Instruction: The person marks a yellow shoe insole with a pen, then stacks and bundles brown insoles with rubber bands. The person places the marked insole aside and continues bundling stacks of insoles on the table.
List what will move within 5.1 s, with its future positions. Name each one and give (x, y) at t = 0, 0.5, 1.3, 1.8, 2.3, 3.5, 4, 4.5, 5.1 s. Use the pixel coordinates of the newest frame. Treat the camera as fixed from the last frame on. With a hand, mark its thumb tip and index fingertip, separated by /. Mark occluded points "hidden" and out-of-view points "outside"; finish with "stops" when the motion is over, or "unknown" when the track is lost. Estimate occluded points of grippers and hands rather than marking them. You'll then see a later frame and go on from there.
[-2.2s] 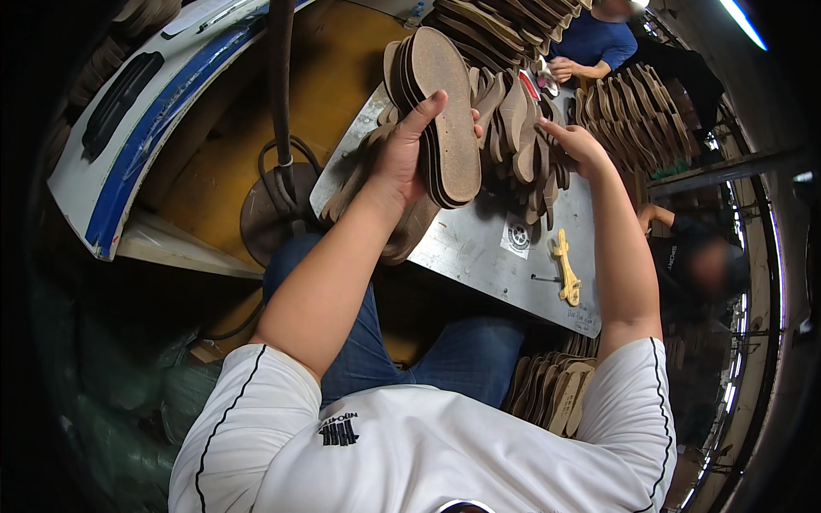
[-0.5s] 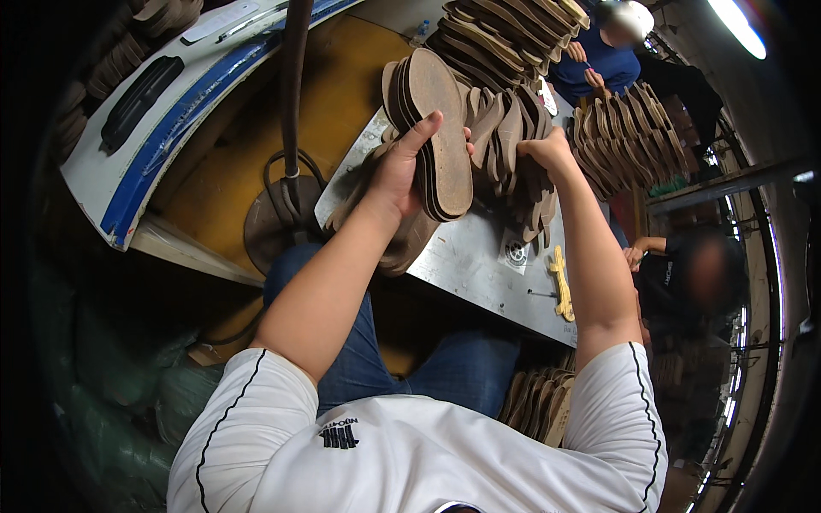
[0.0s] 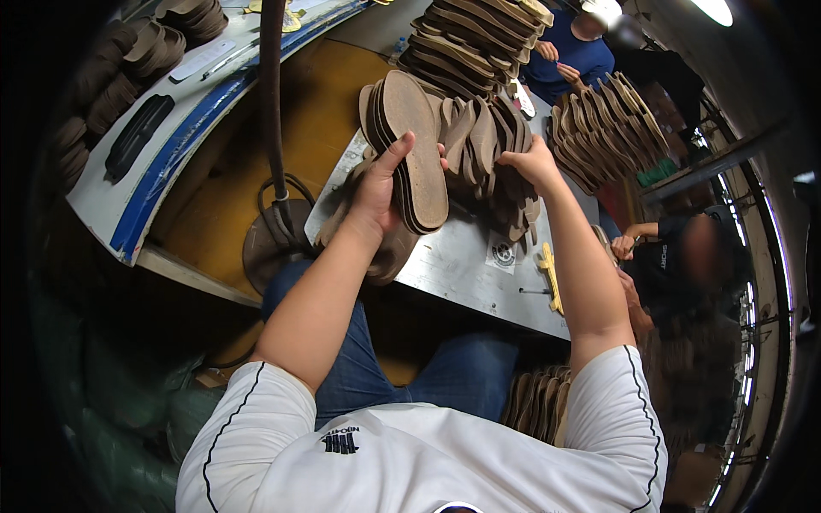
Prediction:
stack of brown insoles: (410, 151) (410, 155) (456, 234) (471, 302) (473, 319) (482, 306) (481, 317) (472, 329) (400, 323)
stack of brown insoles: (513, 139) (524, 135) (519, 352) (507, 346) (498, 343) (527, 348) (505, 332) (493, 343) (415, 332)
left hand: (406, 132)/(435, 148) (405, 135)/(437, 153) (453, 225)/(469, 225) (481, 311)/(479, 296) (486, 329)/(483, 316) (494, 334)/(489, 301) (493, 347)/(488, 308) (488, 360)/(475, 316) (392, 311)/(407, 302)
right hand: (500, 157)/(521, 140) (510, 150)/(519, 140) (500, 371)/(529, 339) (492, 363)/(515, 340) (478, 361)/(514, 343) (537, 365)/(525, 332) (509, 330)/(500, 313) (496, 342)/(487, 315) (454, 322)/(436, 301)

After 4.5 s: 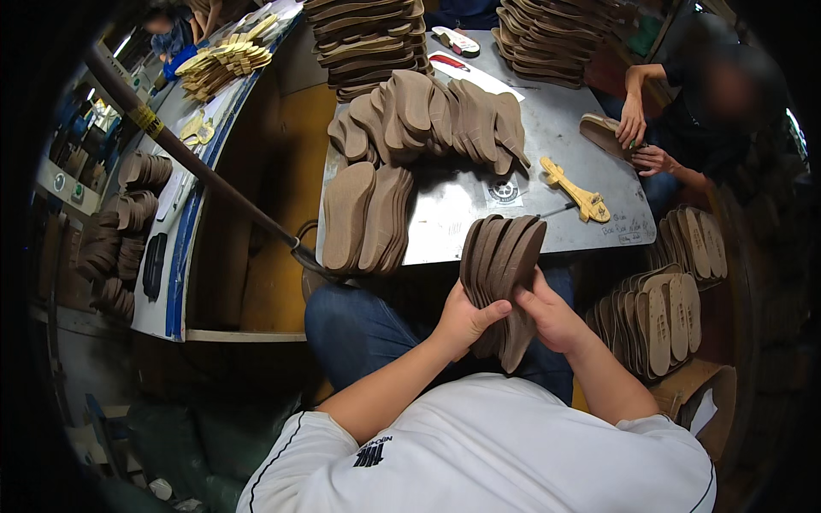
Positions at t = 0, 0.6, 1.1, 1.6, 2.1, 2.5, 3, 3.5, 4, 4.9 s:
stack of brown insoles: (490, 280) (416, 302) (388, 324) (398, 309) (456, 274) (468, 282) (455, 272) stops
stack of brown insoles: (517, 285) (431, 305) (405, 317) (413, 304) (456, 274) (468, 282) (455, 272) stops
yellow rubber band: hidden hidden hidden hidden (476, 252) (479, 261) (485, 262) (495, 253) (496, 257) (500, 260)
left hand: (510, 305)/(495, 264) (401, 294)/(424, 280) (358, 322)/(414, 289) (369, 301)/(411, 283) (463, 258)/(450, 250) (476, 260)/(464, 257) (461, 250)/(446, 250) stops
right hand: (518, 282)/(506, 259) (455, 281)/(448, 268) (426, 184)/(423, 175) (431, 173)/(433, 173) (487, 245)/(482, 244) (491, 262)/(489, 258) (509, 260)/(505, 267) (541, 241)/(532, 249) (544, 249)/(534, 261) (549, 248)/(540, 257)

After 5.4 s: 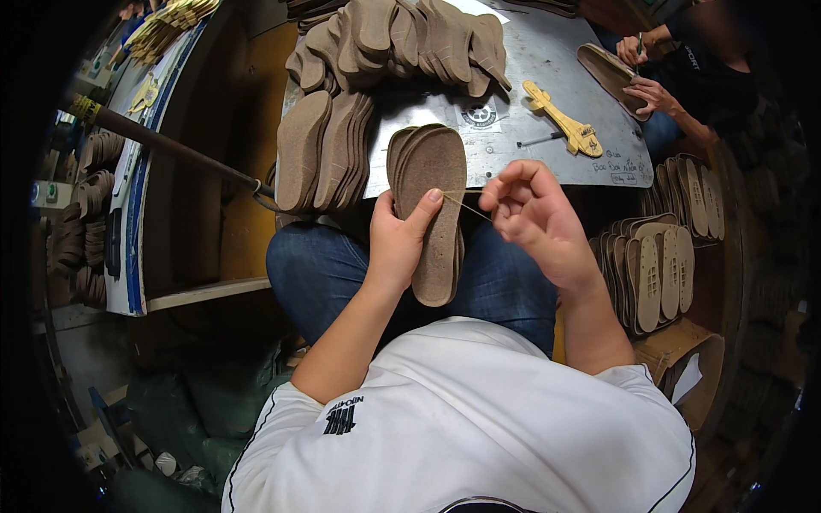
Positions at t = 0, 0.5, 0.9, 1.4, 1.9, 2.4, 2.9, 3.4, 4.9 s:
stack of brown insoles: (432, 213) (434, 218) (446, 213) (452, 218) (462, 226) (449, 234) (366, 219) (271, 215) hidden
stack of brown insoles: (432, 213) (434, 218) (441, 206) (446, 205) (458, 213) (449, 221) (377, 217) (284, 203) hidden
yellow rubber band: (467, 205) (456, 208) (459, 201) (463, 190) (443, 218) (427, 227) (413, 236) (279, 206) hidden
left hand: (435, 190)/(419, 187) (438, 198)/(420, 192) (459, 219)/(421, 206) (458, 225)/(409, 187) (453, 245)/(422, 191) (447, 258)/(415, 175) (331, 188)/(369, 185) (226, 212)/(269, 185) (88, 248)/(96, 210)
right hand: (506, 214)/(500, 181) (462, 230)/(457, 212) (425, 272)/(435, 213) (489, 162)/(490, 164) (456, 170)/(452, 172) (466, 196)/(462, 200) (484, 220)/(474, 225) (468, 245)/(464, 250) (440, 258)/(441, 250)

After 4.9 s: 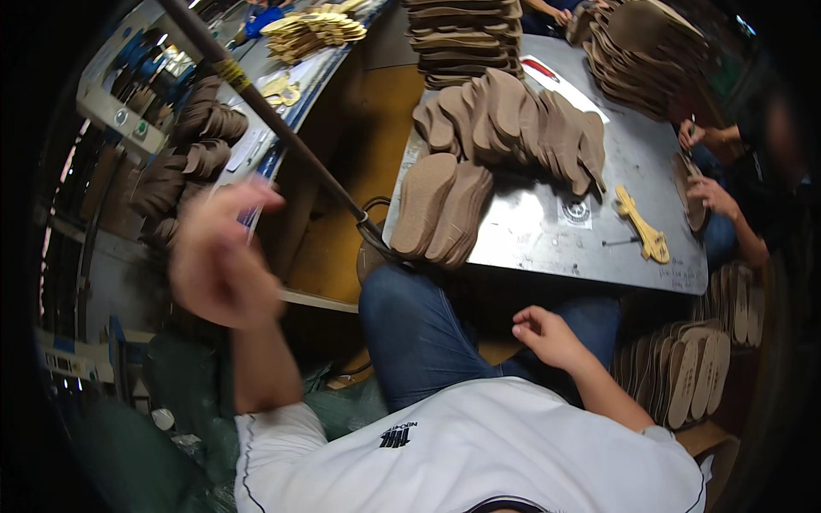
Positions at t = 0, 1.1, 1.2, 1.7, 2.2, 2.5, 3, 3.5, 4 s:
stack of brown insoles: (460, 213) (468, 210) (466, 210) (492, 228) (520, 242) (512, 265) (443, 265) (439, 273) (445, 281)
single brown insole: hidden hidden hidden hidden hidden hidden (499, 229) (479, 229) (466, 215)
left hand: (238, 211)/(259, 181) (429, 225)/(405, 195) (426, 224)/(403, 194) (421, 220)/(396, 195) (498, 253)/(500, 235) (494, 264)/(504, 244) (446, 251)/(443, 233) (434, 252)/(439, 246) (451, 263)/(449, 248)
right hand: (515, 329)/(516, 322) (433, 221)/(480, 213) (427, 226)/(475, 213) (468, 235)/(491, 215) (482, 296)/(504, 246) (501, 287)/(504, 260) (512, 225)/(501, 230) (487, 227)/(484, 232) (476, 222)/(490, 222)

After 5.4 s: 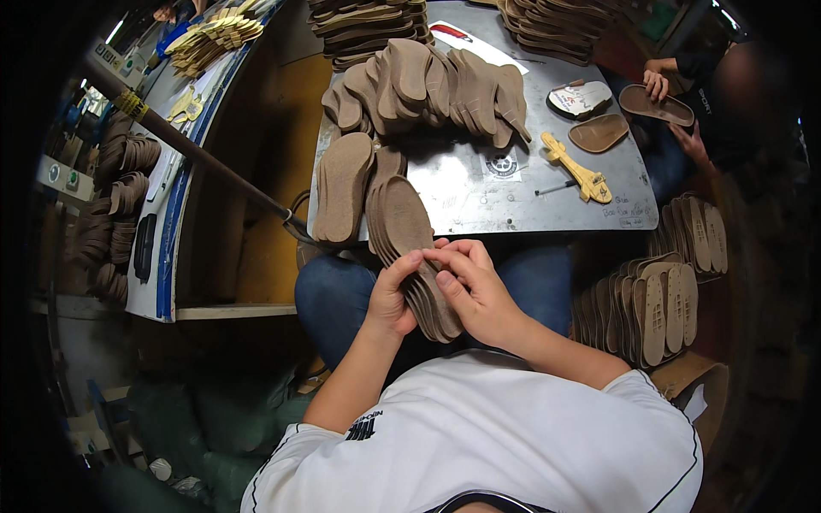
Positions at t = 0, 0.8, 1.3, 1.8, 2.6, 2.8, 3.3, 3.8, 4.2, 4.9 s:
stack of brown insoles: (412, 256) (395, 250) (406, 250) (403, 252) (405, 262) (408, 263) (406, 259) (408, 258) (403, 259) (405, 265)
stack of brown insoles: (407, 73) (404, 69) (427, 53) (447, 53) (468, 204) (469, 205) (475, 184) (475, 195) (483, 208) (433, 266)
left hand: (415, 251)/(434, 236) (389, 256)/(415, 219) (406, 259)/(432, 227) (401, 260)/(426, 226) (398, 270)/(423, 234) (401, 270)/(426, 234) (401, 266)/(423, 230) (403, 263)/(425, 230) (395, 257)/(420, 227) (396, 273)/(433, 247)
right hand: (437, 281)/(432, 252) (379, 115)/(414, 55) (437, 85)/(458, 55) (469, 101)/(483, 55) (494, 252)/(501, 198) (494, 254)/(503, 201) (500, 222)/(518, 175) (484, 211)/(504, 166) (479, 218)/(485, 187) (438, 269)/(431, 229)

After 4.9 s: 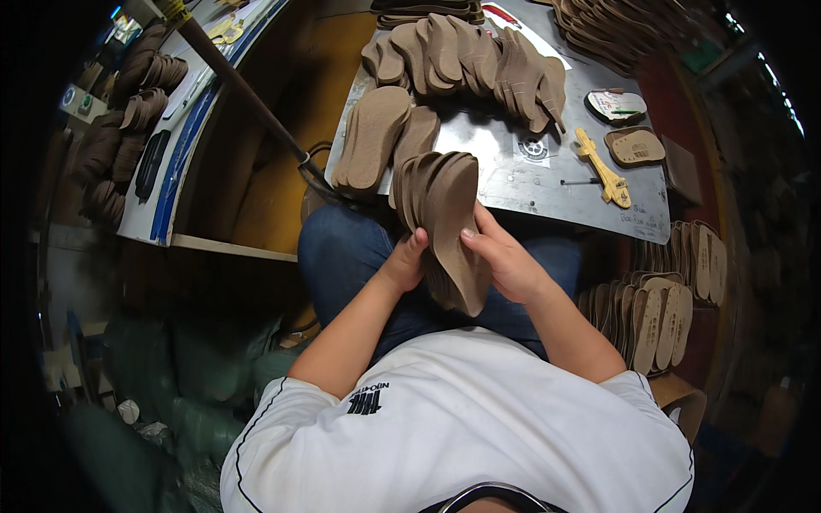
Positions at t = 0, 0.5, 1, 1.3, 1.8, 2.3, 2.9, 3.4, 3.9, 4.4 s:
stack of brown insoles: (423, 226) (450, 214) (401, 244) (413, 244) (412, 245) (414, 244) (415, 247) (441, 235) (466, 230) (455, 219)
stack of brown insoles: (454, 231) (460, 217) (414, 241) (428, 240) (427, 241) (429, 241) (430, 244) (456, 234) (466, 230) (455, 219)
yellow rubber band: hidden hidden hidden hidden hidden (475, 153) (478, 161) (474, 176) (468, 200) (475, 206)
left hand: (415, 231)/(452, 214) (444, 234)/(455, 202) (373, 236)/(427, 218) (393, 234)/(435, 221) (391, 231)/(431, 219) (392, 234)/(434, 220) (396, 231)/(433, 221) (425, 213)/(454, 208) (460, 212)/(465, 197) (463, 195)/(439, 181)
right hand: (460, 233)/(456, 194) (467, 211)/(482, 170) (417, 114)/(416, 109) (417, 120)/(415, 107) (428, 116)/(430, 105) (495, 174)/(492, 157) (480, 155)/(482, 156) (536, 169)/(541, 175) (490, 197)/(493, 196) (475, 214)/(479, 216)

